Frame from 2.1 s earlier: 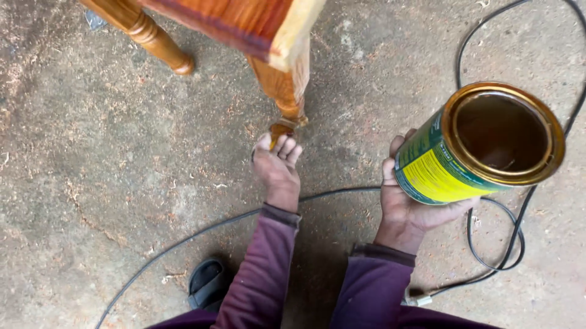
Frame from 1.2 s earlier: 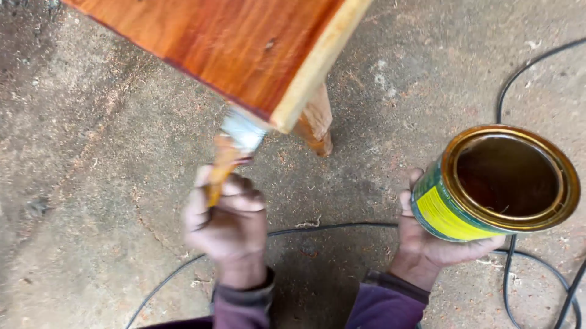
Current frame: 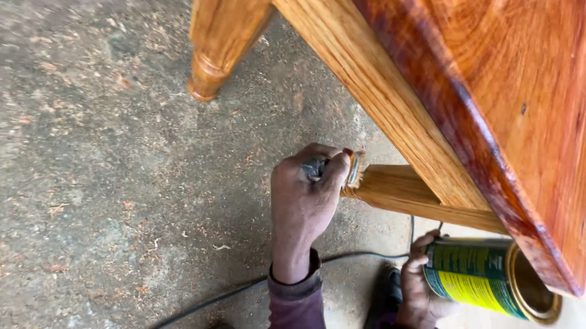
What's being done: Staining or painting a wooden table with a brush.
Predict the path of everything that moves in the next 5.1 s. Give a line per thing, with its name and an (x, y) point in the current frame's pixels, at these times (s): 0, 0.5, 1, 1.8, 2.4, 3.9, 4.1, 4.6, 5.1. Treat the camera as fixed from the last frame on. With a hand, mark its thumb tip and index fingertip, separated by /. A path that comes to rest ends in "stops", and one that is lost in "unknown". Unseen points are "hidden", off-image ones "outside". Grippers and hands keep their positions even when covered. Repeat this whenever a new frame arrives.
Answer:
paintbrush with yellow and black handle: (341, 168) (335, 159) (293, 136) (306, 169) (402, 273) (493, 254) (507, 245) outside outside
open green and yellow can of wood stain: (490, 277) (487, 257) (472, 245) (479, 230) (488, 192) (585, 166) (569, 158) (479, 168) (446, 187)
left hand: (341, 156)/(341, 158) (315, 140)/(317, 149) (286, 122)/(290, 128) (298, 165)/(301, 167) (405, 268)/(397, 266) (538, 285)/(531, 289) (532, 275)/(525, 277) outside outside
right hand: (468, 265)/(451, 239) (468, 249)/(451, 225) (454, 242)/(432, 222) (463, 234)/(440, 212) (493, 208)/(471, 184) outside outside/(561, 155) (509, 165)/(479, 146) (474, 172)/(445, 162)

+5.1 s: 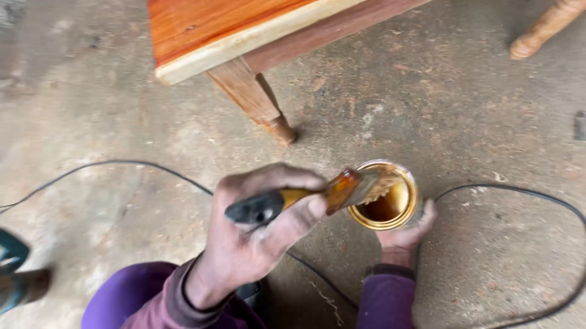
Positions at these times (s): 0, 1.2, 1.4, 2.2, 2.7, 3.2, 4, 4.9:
paintbrush with yellow and black handle: (325, 196) (281, 213) (286, 225) (281, 211) (290, 233) (257, 191) (284, 176) (272, 170)
open green and yellow can of wood stain: (383, 196) (345, 203) (346, 204) (344, 202) (342, 201) (345, 190) (348, 173) (347, 171)
left hand: (320, 204)/(322, 188) (276, 227)/(288, 201) (274, 233)/(289, 219) (272, 225)/(288, 210) (278, 228)/(285, 221) (253, 201)/(258, 197) (263, 176)/(276, 167) (240, 167)/(260, 162)
right hand: (434, 199)/(399, 169) (377, 184)/(336, 164) (380, 183)/(338, 163) (377, 183)/(335, 164) (380, 180)/(335, 160) (390, 185)/(359, 164) (386, 186)/(352, 151) (390, 182)/(371, 153)

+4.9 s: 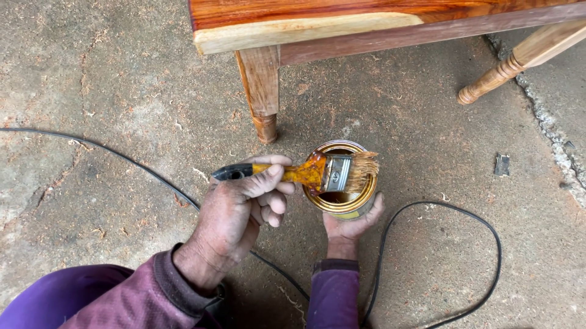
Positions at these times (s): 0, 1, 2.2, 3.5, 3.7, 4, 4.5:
paintbrush with yellow and black handle: (305, 173) (325, 195) (341, 213) (260, 146) (274, 120) (268, 127) (265, 129)
open green and yellow can of wood stain: (341, 180) (345, 186) (353, 174) (347, 178) (357, 190) (381, 195) (393, 198)
left hand: (274, 166)/(288, 163) (313, 236)/(328, 204) (327, 250)/(335, 223) (246, 165)/(246, 152) (284, 156)/(277, 134) (284, 164)/(283, 138) (288, 163)/(286, 136)
right hand: (384, 194)/(364, 166) (384, 200)/(361, 169) (385, 188)/(368, 165) (389, 189)/(359, 165) (395, 203)/(368, 173) (410, 204)/(384, 174) (427, 215)/(403, 177)

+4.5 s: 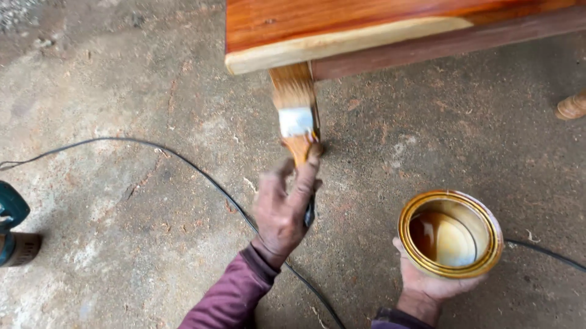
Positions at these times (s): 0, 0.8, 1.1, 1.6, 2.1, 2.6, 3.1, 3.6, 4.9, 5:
paintbrush with yellow and black handle: (299, 148) (306, 149) (312, 169) (308, 157) (308, 168) (316, 158) (330, 144) (329, 116) (400, 104) (401, 110)
open green and yellow can of wood stain: (449, 235) (446, 235) (446, 237) (445, 239) (445, 234) (440, 229) (473, 240) (479, 244) (485, 247) (489, 249)
left hand: (321, 183)/(317, 156) (324, 187)/(319, 160) (323, 196)/(323, 171) (324, 192)/(320, 167) (320, 192)/(316, 172) (325, 194)/(326, 171) (343, 176)/(345, 152) (352, 152)/(350, 130) (422, 129)/(406, 118) (416, 139)/(402, 128)
right hand: (493, 263)/(465, 211) (492, 261)/(469, 209) (490, 260)/(469, 210) (489, 264)/(468, 215) (480, 255)/(461, 210) (477, 249)/(458, 202) (513, 263)/(491, 213) (518, 268)/(496, 223) (527, 272)/(504, 226) (532, 271)/(506, 223)

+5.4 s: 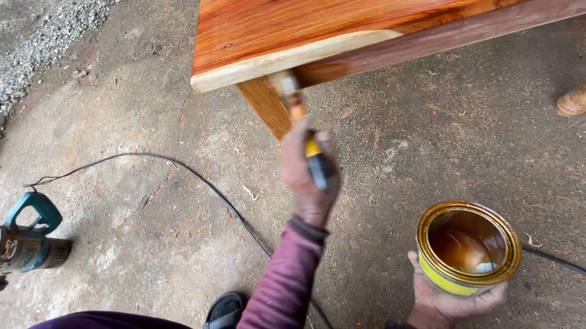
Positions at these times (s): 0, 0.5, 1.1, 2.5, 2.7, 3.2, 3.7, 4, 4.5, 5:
paintbrush with yellow and black handle: (298, 113) (238, 131) (256, 131) hidden (288, 173) (232, 166) (249, 172) (296, 165) (301, 172) (346, 131)
open green and yellow can of wood stain: (467, 248) (471, 247) (480, 255) hidden (489, 238) (457, 177) (444, 162) (438, 141) (474, 140) (505, 133)
left hand: (325, 128)/(313, 117) (272, 141)/(259, 134) (283, 149)/(282, 142) (330, 150)/(327, 153) (262, 169)/(277, 175) (209, 172)/(230, 163) (239, 187)/(242, 174) (289, 190)/(283, 174) (295, 191)/(288, 179) (363, 151)/(349, 131)
right hand: (504, 268)/(487, 222) (509, 272)/(491, 224) (518, 278)/(497, 227) (427, 229)/(395, 202) (513, 276)/(469, 219) (480, 213)/(425, 170) (470, 174)/(429, 149) (473, 155)/(427, 133) (507, 151)/(457, 133) (542, 143)/(493, 122)

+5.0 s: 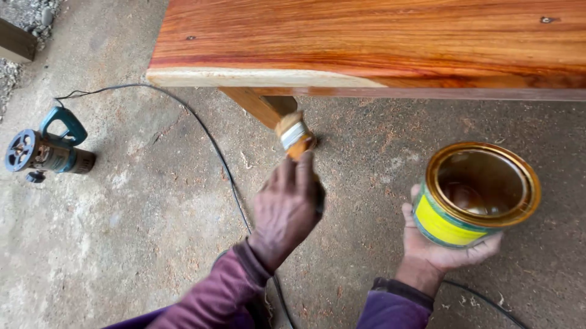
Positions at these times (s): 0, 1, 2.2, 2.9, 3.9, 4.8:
paintbrush with yellow and black handle: (300, 150) (303, 107) (311, 106) (311, 118) (322, 138) (270, 157)
open green and yellow can of wood stain: (474, 195) (498, 203) (506, 207) (493, 200) (492, 193) (476, 189)
left hand: (311, 175)/(303, 150) (334, 125)/(329, 119) (338, 132)/(332, 123) (347, 136)/(336, 133) (357, 148)/(339, 149) (288, 170)/(278, 163)
right hand: (500, 222)/(472, 177) (526, 246)/(498, 196) (535, 248)/(508, 196) (516, 234)/(486, 185) (511, 232)/(480, 183) (504, 223)/(471, 173)

